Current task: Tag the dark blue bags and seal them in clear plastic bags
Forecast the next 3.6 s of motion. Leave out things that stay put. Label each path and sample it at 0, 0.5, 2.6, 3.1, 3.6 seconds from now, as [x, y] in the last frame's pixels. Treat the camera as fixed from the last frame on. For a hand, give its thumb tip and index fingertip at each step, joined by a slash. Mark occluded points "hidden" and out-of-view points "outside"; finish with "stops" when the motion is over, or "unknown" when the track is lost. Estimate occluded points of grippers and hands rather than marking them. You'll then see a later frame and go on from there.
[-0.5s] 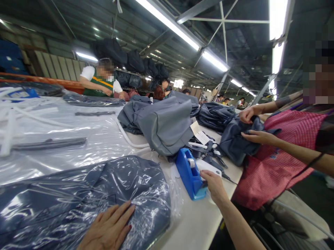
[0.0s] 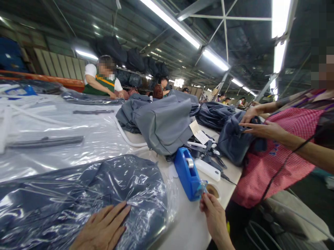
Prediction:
dark blue bag in clear plastic wrap: [86, 203] [86, 203] outside outside outside
strip of clear tape: [202, 190] [159, 197] hidden hidden hidden
right hand: [204, 194]/[201, 197] [161, 202]/[164, 210] unknown

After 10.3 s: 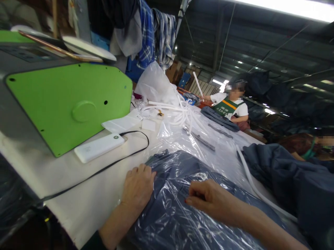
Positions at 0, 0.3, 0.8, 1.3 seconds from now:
dark blue bag in clear plastic wrap: [196, 212] [194, 208] [192, 207] [198, 205]
right hand: [187, 200]/[196, 205] [183, 198]/[190, 201] [179, 198]/[185, 199] [172, 194]/[181, 195]

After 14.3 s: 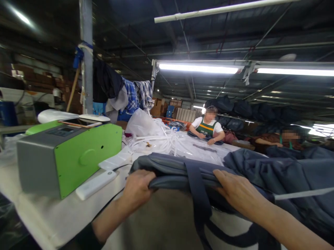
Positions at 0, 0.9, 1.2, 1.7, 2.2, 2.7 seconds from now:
dark blue bag with handles and paper tag: [198, 181] [196, 177] [195, 177] [211, 183] [199, 200] [200, 199]
left hand: [155, 181]/[155, 181] [166, 152]/[166, 148] [165, 156]/[165, 151] [165, 133]/[162, 130] [160, 150]/[163, 147] [193, 170]/[206, 175]
right hand: [220, 184]/[214, 179] [284, 216]/[295, 191] [260, 202]/[261, 176] [280, 161]/[283, 151] [289, 231]/[279, 213] [283, 231]/[283, 227]

